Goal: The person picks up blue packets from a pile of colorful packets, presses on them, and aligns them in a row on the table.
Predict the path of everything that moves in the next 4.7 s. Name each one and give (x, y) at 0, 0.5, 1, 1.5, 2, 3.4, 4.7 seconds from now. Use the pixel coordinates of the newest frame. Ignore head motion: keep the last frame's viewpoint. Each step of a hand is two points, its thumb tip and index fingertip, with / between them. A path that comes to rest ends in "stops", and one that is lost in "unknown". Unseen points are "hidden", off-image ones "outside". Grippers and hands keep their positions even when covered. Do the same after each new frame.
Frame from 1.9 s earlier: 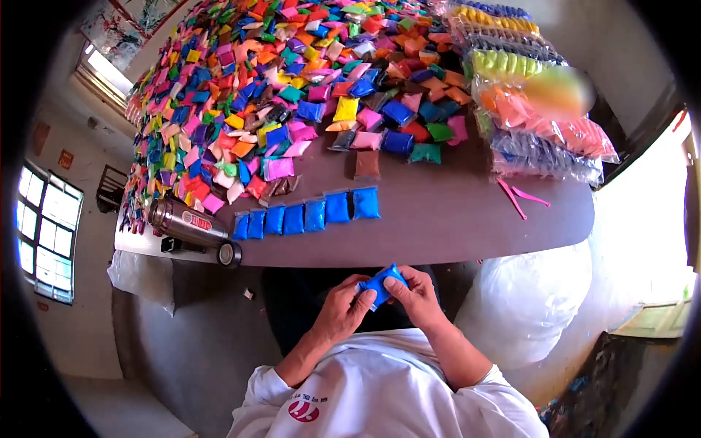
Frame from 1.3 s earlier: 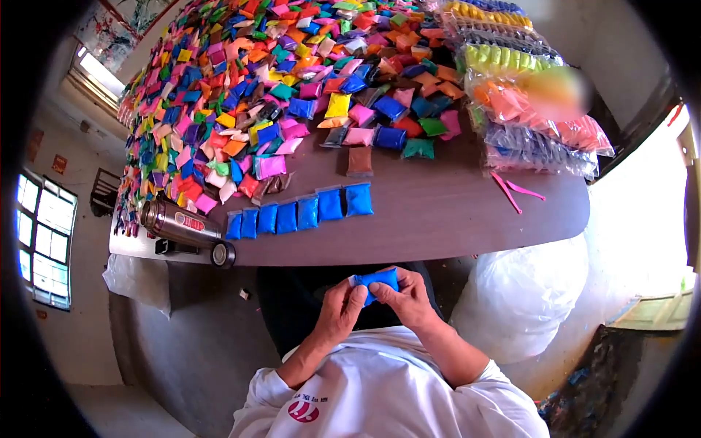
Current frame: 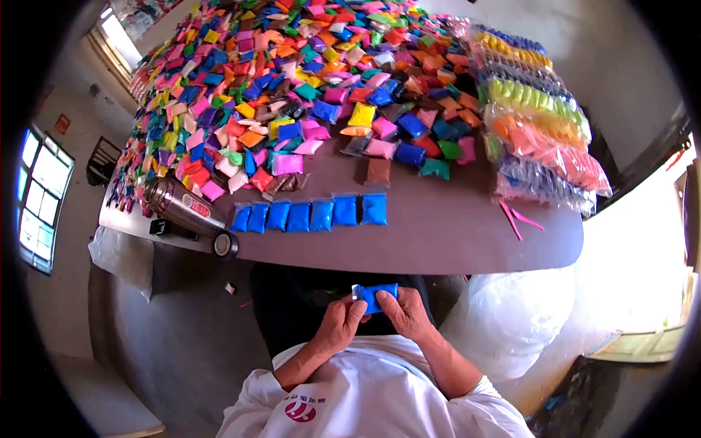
blue packet: (376, 297) (379, 298) (376, 298) (421, 215) (399, 208) stops
left hand: (366, 302)/(368, 304) (364, 303)/(370, 307) (362, 303)/(370, 309) (370, 304)/(367, 321) (367, 301)/(365, 320) (321, 238)/(314, 249) (324, 242)/(319, 243)
right hand: (380, 294)/(373, 306) (375, 301)/(369, 307) (369, 304)/(366, 303) (420, 223)/(426, 203) (394, 222)/(410, 191) (404, 207)/(410, 190) (309, 229)/(292, 217)

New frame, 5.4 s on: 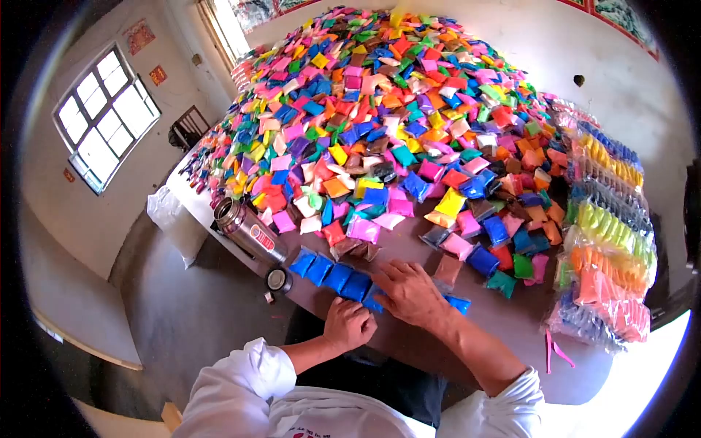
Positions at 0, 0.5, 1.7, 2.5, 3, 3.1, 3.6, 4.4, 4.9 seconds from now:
blue packet: hidden hidden hidden hidden (339, 99) (339, 99) (339, 99) (339, 99) (356, 98)
left hand: (370, 317)/(362, 322) (371, 317)/(362, 323) (370, 319)/(360, 324) (359, 342)/(358, 338) (367, 349)/(367, 342) (365, 351)/(365, 342) (359, 344)/(361, 337) (346, 328)/(349, 326) (351, 339)/(354, 331)
right hand: (380, 298)/(377, 277) (378, 309)/(380, 285) (365, 302)/(377, 277) (347, 125)/(349, 116) (348, 109)/(352, 98) (348, 111)/(354, 102) (367, 108)/(366, 99) (361, 118)/(359, 111) (360, 116)/(363, 104)

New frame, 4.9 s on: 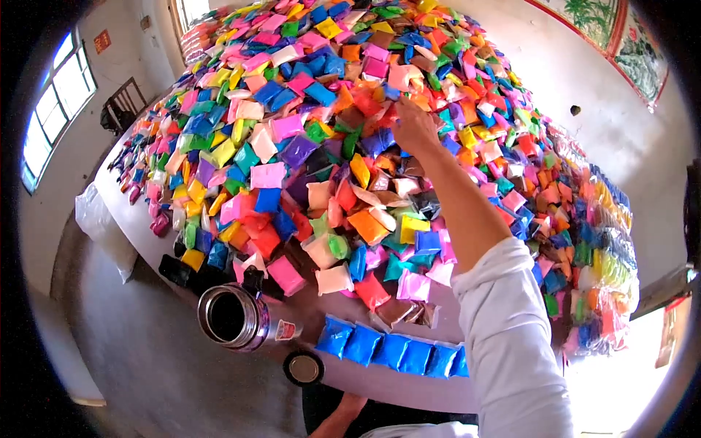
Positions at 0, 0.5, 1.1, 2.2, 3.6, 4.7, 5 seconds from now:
blue packet: (392, 94) (441, 297) (453, 424) outside outside (534, 373) (529, 368)
left hand: (372, 386)/(371, 376) (376, 385)/(379, 386) (426, 425)/(430, 427) outside outside/(441, 433) (417, 420)/(414, 425) (403, 410)/(405, 415)
right hand: (394, 120)/(396, 103) (458, 291)/(448, 281) (458, 420)/(460, 407) outside outside (529, 365)/(531, 352) (531, 354)/(540, 339)

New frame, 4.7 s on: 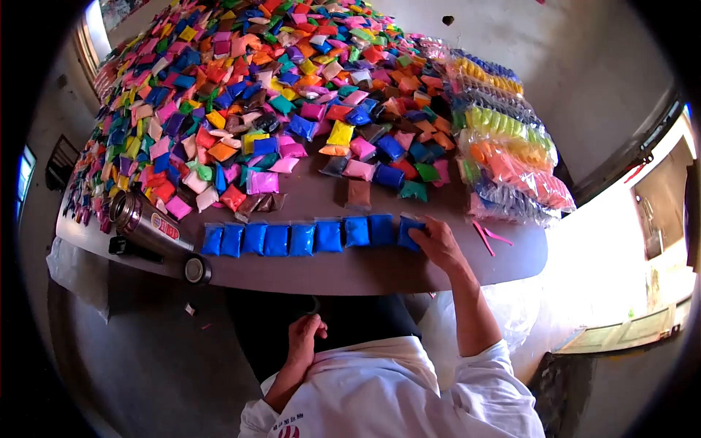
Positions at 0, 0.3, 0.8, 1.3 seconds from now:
left hand: (317, 317)/(321, 327) (307, 313)/(314, 320) (279, 298)/(284, 306) (268, 298)/(266, 297)
right hand: (412, 232)/(411, 219) (415, 222)/(420, 205) (391, 216)/(396, 216) (389, 213)/(394, 213)

